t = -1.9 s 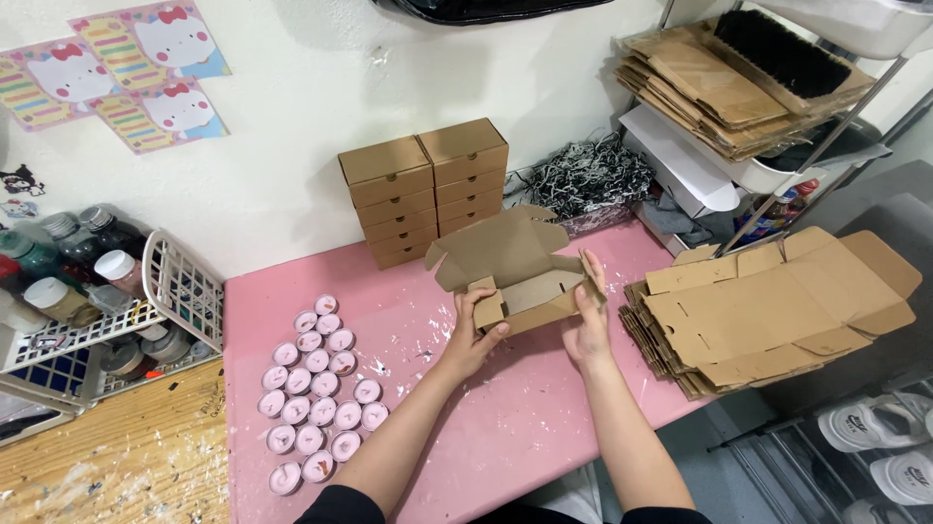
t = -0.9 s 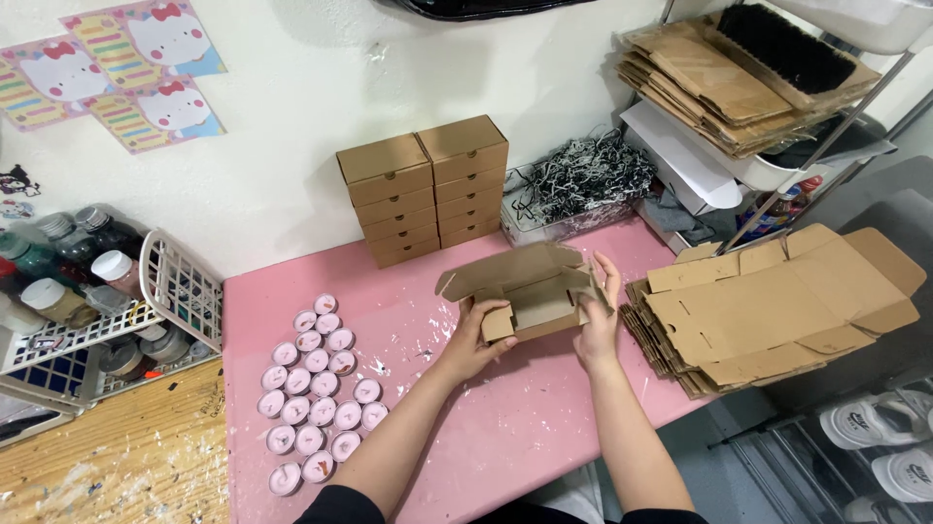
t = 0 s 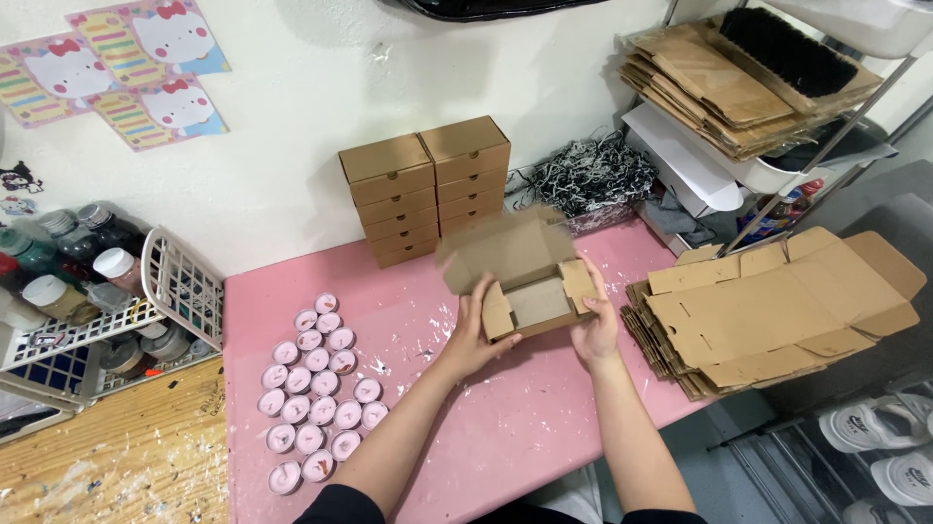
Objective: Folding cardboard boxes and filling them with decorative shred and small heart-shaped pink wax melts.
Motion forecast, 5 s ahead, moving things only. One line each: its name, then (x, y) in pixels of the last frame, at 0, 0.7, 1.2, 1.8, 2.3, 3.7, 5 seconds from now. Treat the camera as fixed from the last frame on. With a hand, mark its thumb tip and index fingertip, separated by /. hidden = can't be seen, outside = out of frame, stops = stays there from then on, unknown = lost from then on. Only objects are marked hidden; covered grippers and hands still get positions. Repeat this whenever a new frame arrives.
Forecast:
brown cardboard box: (523, 282) (507, 277) (514, 311) (513, 316) (494, 302) (472, 275) (472, 275)
left hand: (521, 341)/(493, 278) (521, 338)/(462, 278) (490, 306)/(467, 278) (480, 306)/(475, 284) (454, 290)/(458, 283) (546, 255)/(546, 244) (451, 234)/(460, 225)
right hand: (589, 303)/(583, 252) (535, 295)/(546, 269) (528, 314)/(534, 298) (536, 302)/(539, 281) (545, 294)/(534, 281) (556, 220)/(543, 181) (569, 191)/(567, 171)

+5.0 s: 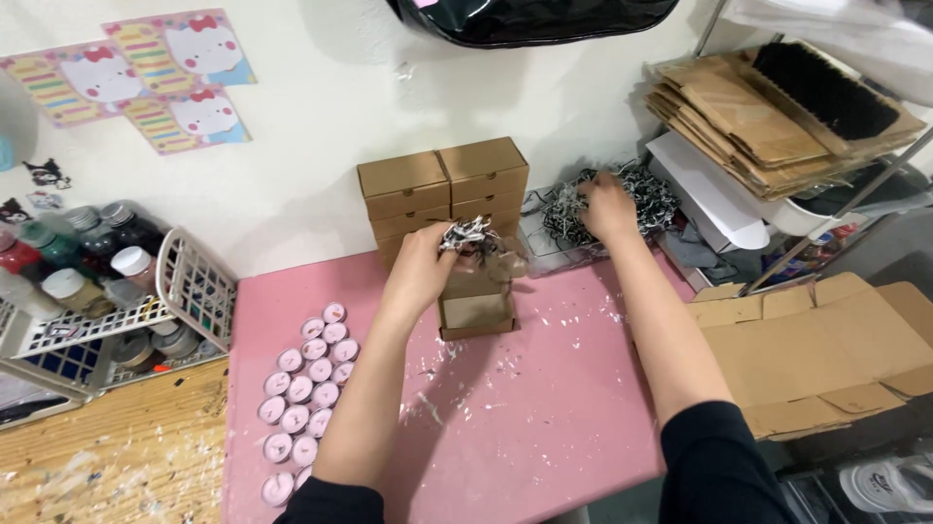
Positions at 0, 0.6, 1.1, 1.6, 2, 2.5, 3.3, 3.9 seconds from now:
brown cardboard box: (477, 301) (476, 286) (472, 295) (473, 293) (470, 286) (465, 279) (466, 283) (456, 306)
bunch of black and white paper shred: (472, 240) (480, 301) (466, 315) (462, 315) (469, 304) (465, 295) (469, 303) (446, 333)
small clear plastic bag: hidden hidden hidden hidden hidden hidden (563, 213) (506, 276)
left hand: (455, 249)/(464, 241) (474, 307)/(488, 281) (460, 309)/(472, 263) (441, 308)/(448, 291) (490, 330)/(480, 325) (488, 321)/(478, 315) (491, 320)/(481, 307) (505, 312)/(445, 245)
right hand: (581, 211)/(580, 191) (509, 304)/(502, 294) (491, 316)/(481, 294) (486, 312)/(479, 294) (538, 221)/(532, 222) (541, 245)/(545, 231) (571, 210)/(578, 206) (533, 297)/(529, 302)

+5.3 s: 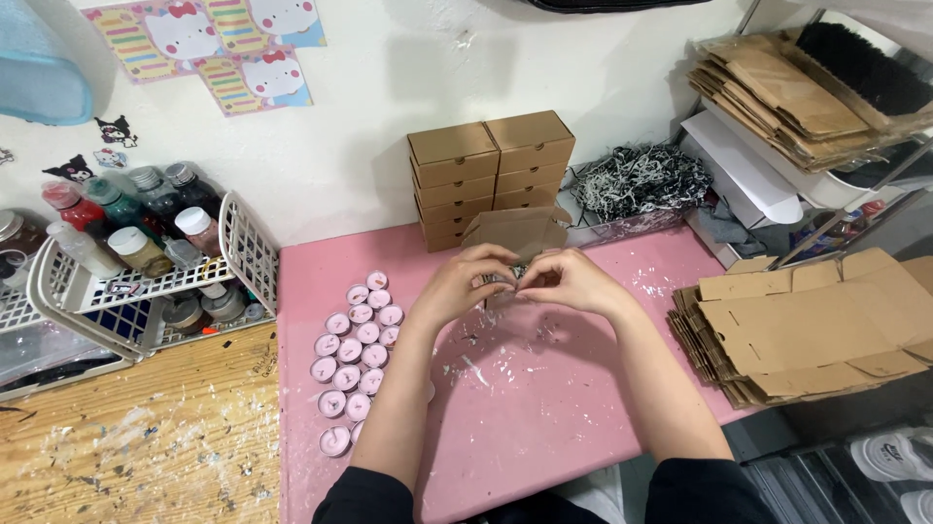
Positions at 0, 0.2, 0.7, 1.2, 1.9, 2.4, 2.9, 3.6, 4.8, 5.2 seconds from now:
small clear plastic bag: (512, 309) (509, 310) (430, 271) (438, 282) (488, 305) (493, 311) (496, 314) (522, 266) (503, 270) (502, 272)
pink wax melt in round cup: (411, 356) (411, 356) (411, 356) (425, 356) (501, 266) (507, 270) (503, 296) (521, 275) (502, 273) (503, 274)
left hand: (508, 291)/(514, 276) (510, 294)/(508, 284) (426, 249)/(415, 246) (438, 258)/(435, 253) (488, 293)/(494, 287) (498, 290)/(500, 283) (503, 282)/(503, 273) (512, 255)/(506, 235) (475, 271)/(459, 259) (487, 269)/(464, 253)
right hand: (524, 299)/(522, 291) (521, 305)/(520, 288) (463, 344)/(454, 328) (435, 375)/(423, 342) (516, 274)/(482, 256) (516, 277)/(490, 260) (514, 272)/(507, 265) (543, 296)/(538, 292) (529, 264)/(534, 252) (515, 285)/(520, 275)

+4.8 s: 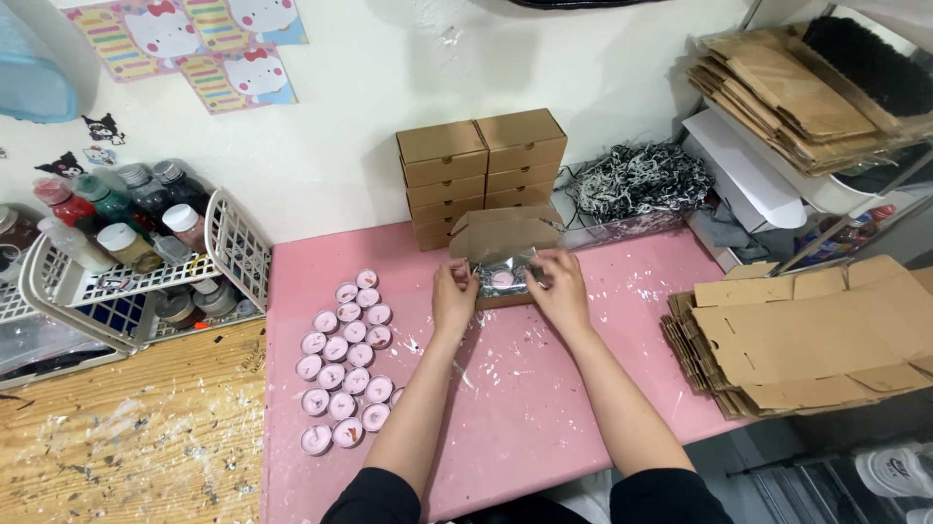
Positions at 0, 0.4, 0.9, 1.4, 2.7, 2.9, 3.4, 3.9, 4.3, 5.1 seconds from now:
brown cardboard box: (504, 262) (505, 259) (511, 257) (515, 267) (529, 260) stops
left hand: (475, 276)/(458, 263) (487, 274)/(463, 256) (501, 291)/(448, 247) (504, 280)/(472, 245) (514, 298)/(485, 242) (505, 284)/(481, 239) (501, 279)/(478, 237) (494, 269)/(466, 234) (493, 270)/(470, 238) (497, 276)/(479, 239)
right hand: (530, 270)/(536, 257) (515, 292)/(521, 281) (552, 267)/(575, 234) (555, 261)/(553, 268) (559, 273)/(555, 240) (553, 263)/(562, 244) (547, 266)/(552, 243) (537, 273)/(551, 234) (553, 262)/(554, 240) (559, 261)/(561, 241)

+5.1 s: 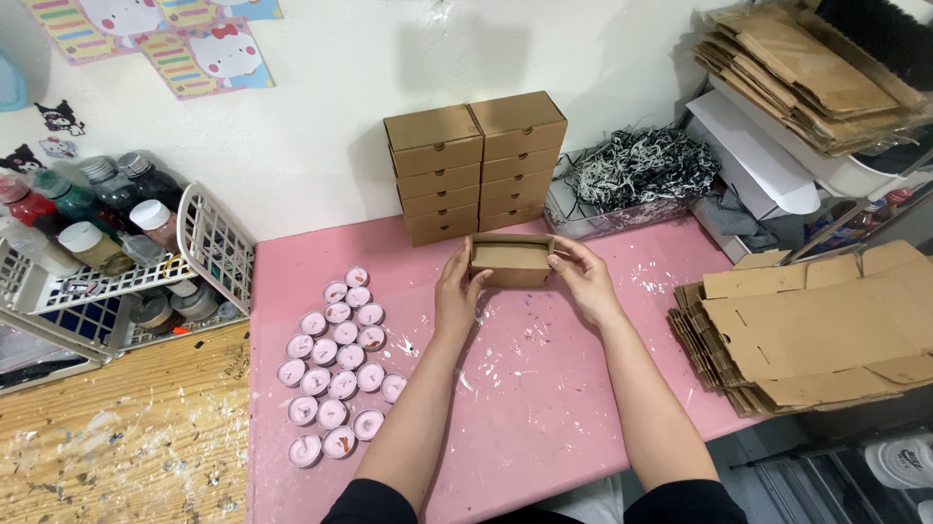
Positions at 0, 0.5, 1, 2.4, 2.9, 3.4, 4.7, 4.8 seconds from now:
brown cardboard box: (510, 261) (513, 264) (513, 269) (432, 266) (370, 233) (373, 223) (366, 232) (366, 232)
brown cardboard box: (827, 317) (827, 317) (827, 317) (827, 317) (827, 317) (856, 316) (570, 257) (571, 257)
left hand: (489, 274)/(469, 237) (500, 276)/(469, 233) (477, 262)/(474, 261) (419, 303)/(387, 232) (366, 258)/(328, 210) (360, 246)/(336, 209) (504, 284)/(518, 275) (498, 281)/(516, 276)
right hand: (552, 258)/(553, 238) (556, 254)/(550, 239) (551, 260)/(562, 257) (527, 299)/(526, 257) (599, 262)/(608, 243) (684, 306)/(715, 298) (663, 285)/(649, 261) (675, 293)/(675, 255)

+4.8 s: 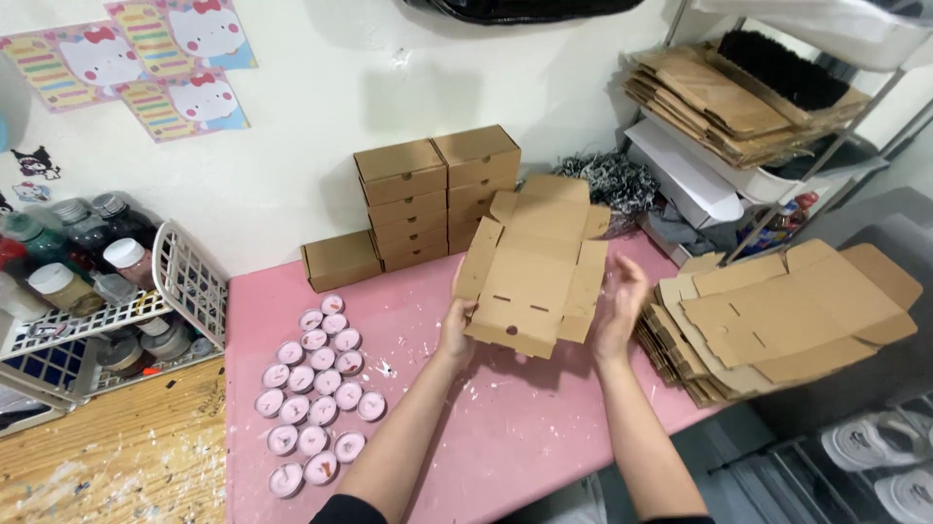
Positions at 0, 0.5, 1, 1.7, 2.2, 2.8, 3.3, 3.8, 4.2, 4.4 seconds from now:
brown cardboard box: (534, 269) (544, 276) (566, 275) (565, 259) (555, 257) (570, 252) (560, 283) (565, 274) (553, 246) (555, 253)
left hand: (470, 300)/(487, 295) (478, 305)/(499, 271) (546, 358)/(518, 246) (546, 310)/(519, 274) (522, 300)/(520, 290) (542, 307)/(522, 292) (561, 330)/(539, 258) (567, 348)/(553, 288) (531, 292)/(507, 251) (531, 286)/(506, 241)
right hand: (625, 292)/(623, 260) (556, 319)/(599, 259) (619, 303)/(608, 255) (624, 299)/(613, 251) (623, 288)/(609, 246) (623, 296)/(612, 258) (608, 284)/(604, 264) (632, 273)/(600, 265) (592, 299)/(594, 256) (588, 296)/(596, 257)

